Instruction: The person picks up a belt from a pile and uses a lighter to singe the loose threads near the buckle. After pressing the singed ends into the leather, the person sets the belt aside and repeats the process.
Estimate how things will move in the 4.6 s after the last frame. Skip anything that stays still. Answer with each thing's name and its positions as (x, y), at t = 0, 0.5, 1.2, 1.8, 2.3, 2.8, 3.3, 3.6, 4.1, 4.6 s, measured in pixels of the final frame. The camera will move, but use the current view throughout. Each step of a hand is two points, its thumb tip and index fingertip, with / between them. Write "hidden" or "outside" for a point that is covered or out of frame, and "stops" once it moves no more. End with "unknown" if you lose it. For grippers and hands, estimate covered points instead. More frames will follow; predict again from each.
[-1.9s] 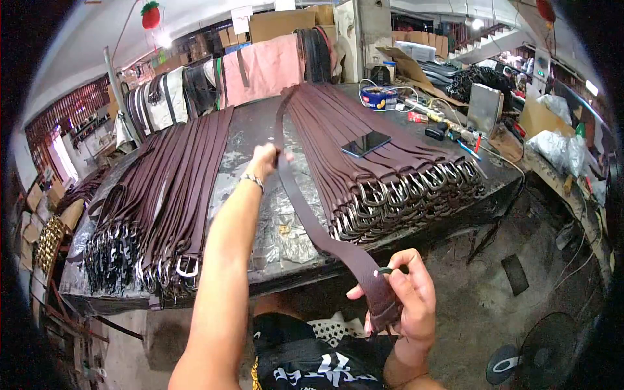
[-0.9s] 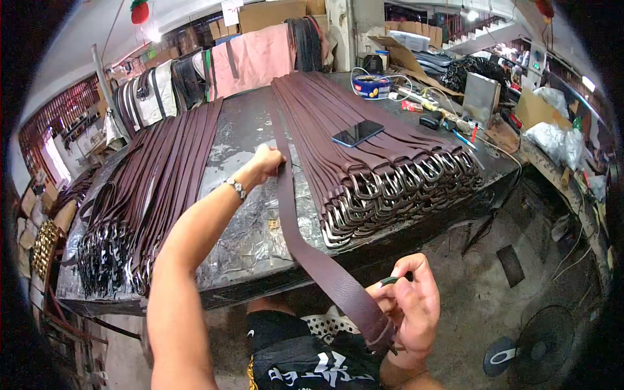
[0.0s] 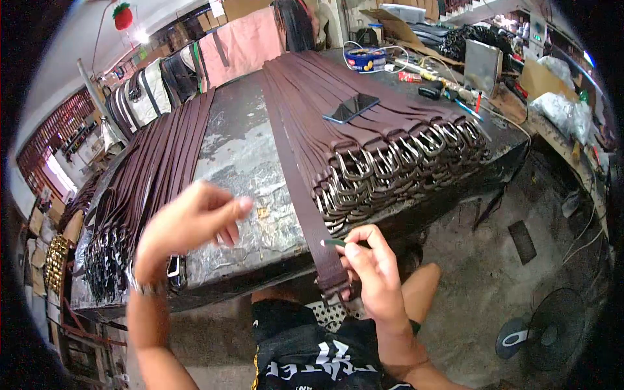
brown leather belt with silver buckle: (295, 183) (287, 174) (291, 185) (278, 143) (281, 153) stops
green lighter stick with glowing tip: (337, 243) (324, 254) (391, 225) (392, 222) (389, 222) (385, 223) (360, 237) (326, 264) (317, 273) (333, 262)
left hand: (253, 203)/(241, 222) (312, 287)/(295, 250) (319, 276)/(297, 238) (294, 199)/(288, 184) (303, 244)/(297, 204) (303, 248)/(298, 212) (302, 246)/(300, 210) (296, 251)/(295, 206) (273, 228)/(282, 210) (269, 230)/(281, 219)
right hand: (348, 247)/(345, 246) (338, 256)/(334, 255) (409, 230)/(400, 228) (410, 227)/(401, 226) (406, 228)/(399, 225) (402, 228)/(395, 226) (376, 243)/(372, 239) (342, 260)/(343, 258) (333, 271)/(331, 265) (342, 253)/(339, 249)

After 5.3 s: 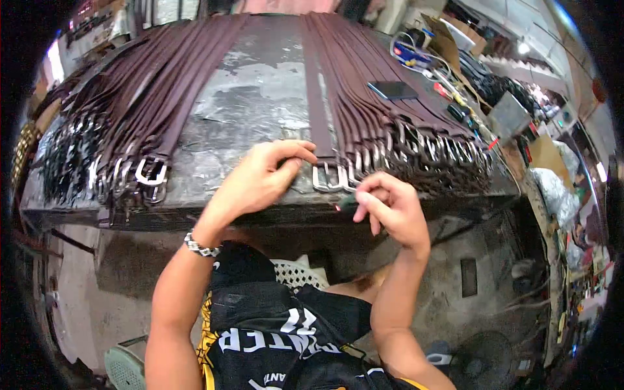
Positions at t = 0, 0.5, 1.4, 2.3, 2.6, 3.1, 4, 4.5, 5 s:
brown leather belt with silver buckle: hidden hidden (153, 88) (218, 117) (209, 134) (213, 138) (211, 148) stops
green lighter stick with glowing tip: (347, 202) (337, 261) (338, 264) (352, 236) (340, 227) (308, 221) (234, 199) stops
left hand: (298, 165)/(312, 162) (218, 172)/(225, 144) (126, 174)/(117, 172) (262, 239)/(247, 230) (229, 254)/(217, 240) (231, 218)/(241, 230) (220, 210)/(219, 207) stops
right hand: (365, 203)/(363, 200) (348, 254)/(346, 250) (349, 259)/(347, 257) (366, 232)/(364, 225) (355, 225)/(352, 219) (323, 217)/(321, 211) (243, 200)/(246, 193) stops

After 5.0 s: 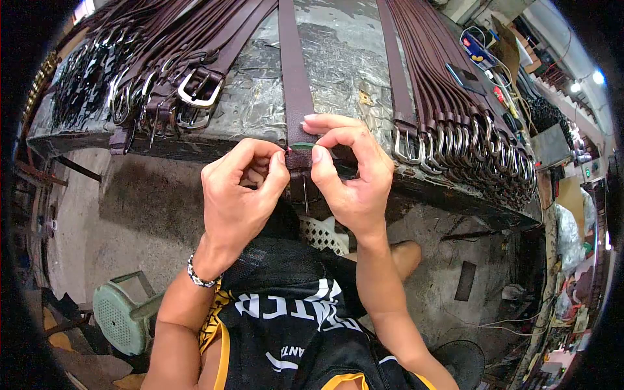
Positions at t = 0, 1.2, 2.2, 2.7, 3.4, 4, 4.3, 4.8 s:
green lighter stick with glowing tip: (304, 146) (330, 146) (341, 142) (329, 145) (329, 145) (386, 174) (368, 158) (380, 156)
left hand: (280, 156)/(279, 155) (305, 163)/(283, 168) (295, 162)/(285, 168) (305, 165)/(285, 169) (300, 162)/(285, 170) (274, 170)/(281, 167) (276, 178)/(278, 176) (297, 152)/(284, 167)
right hand: (315, 151)/(325, 143) (340, 151)/(350, 145) (353, 148)/(358, 140) (343, 148)/(348, 141) (342, 147)/(349, 142) (404, 170)/(406, 163) (385, 156)/(385, 151) (401, 152)/(400, 147)

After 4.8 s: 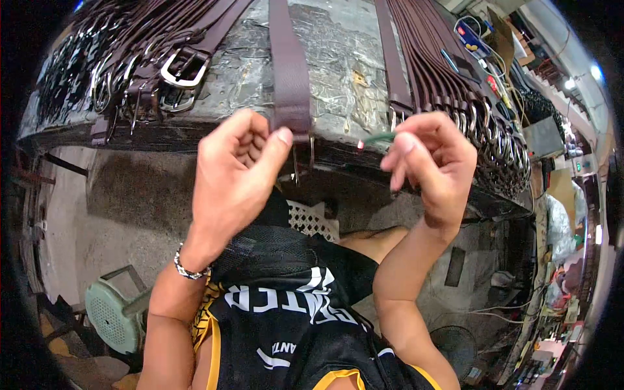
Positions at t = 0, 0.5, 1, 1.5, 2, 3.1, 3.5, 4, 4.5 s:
brown leather belt with silver buckle: (290, 68) (307, 87) stops
green lighter stick with glowing tip: (378, 138) (310, 73) (310, 76) (312, 77) (314, 78) (312, 81) stops
left hand: (288, 134)/(274, 149) (295, 150)/(294, 164) (307, 150)/(296, 149) (288, 146)/(283, 150) (280, 164)/(276, 166) (292, 153)/(284, 155) (285, 151)/(282, 153) (281, 162)/(272, 150) (288, 154)/(284, 155)
right hand: (401, 134)/(399, 129) (331, 77)/(329, 76) (334, 79)/(331, 79) (335, 80)/(333, 80) (334, 81)/(331, 80) (335, 83)/(333, 83) stops

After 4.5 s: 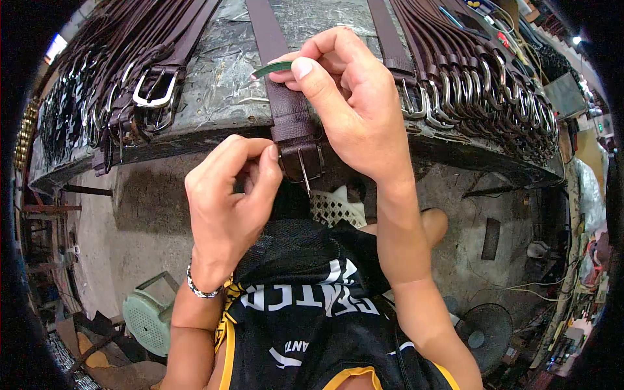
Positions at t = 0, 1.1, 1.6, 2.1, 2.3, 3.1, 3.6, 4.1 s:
brown leather belt with silver buckle: (278, 78) (278, 72) (279, 64) (279, 80) (278, 84) stops
green lighter stick with glowing tip: (274, 68) (295, 54) (346, 99) (331, 139) (328, 140) (321, 140) (329, 141) (367, 151)
left hand: (272, 150)/(267, 151) (282, 158)/(263, 137) (315, 139)/(309, 138) (283, 161)/(277, 163) (280, 164)/(277, 167) (279, 164)/(277, 166) (241, 165)/(238, 170) (270, 154)/(263, 154)
right hand: (298, 65)/(300, 64) (320, 52)/(320, 52) (368, 104)/(372, 97) (344, 143)/(355, 134) (341, 146)/(351, 135) (335, 144)/(342, 135) (345, 143)/(353, 134) (388, 156)/(392, 142)

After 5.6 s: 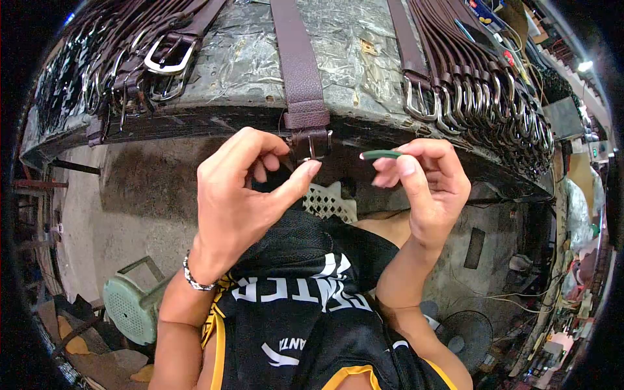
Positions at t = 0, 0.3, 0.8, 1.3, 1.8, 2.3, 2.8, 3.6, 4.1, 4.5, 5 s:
green lighter stick with glowing tip: (382, 154) (373, 113) (319, 55) (316, 54) stops
left hand: (295, 157)/(279, 155) (281, 150)/(277, 154) (269, 149)/(272, 153) (293, 153)/(284, 124) (272, 132)/(277, 141) (275, 157)/(276, 137) (269, 139)/(273, 133) (290, 133)/(288, 131) (265, 126)/(262, 132) (254, 127)/(260, 132) (278, 149)/(278, 138)
right hand: (401, 159)/(401, 150) (400, 119)/(395, 106) (351, 61)/(342, 56) (352, 58)/(340, 57) (348, 59)/(339, 59) (349, 57)/(338, 60) (347, 60)/(338, 62) stops

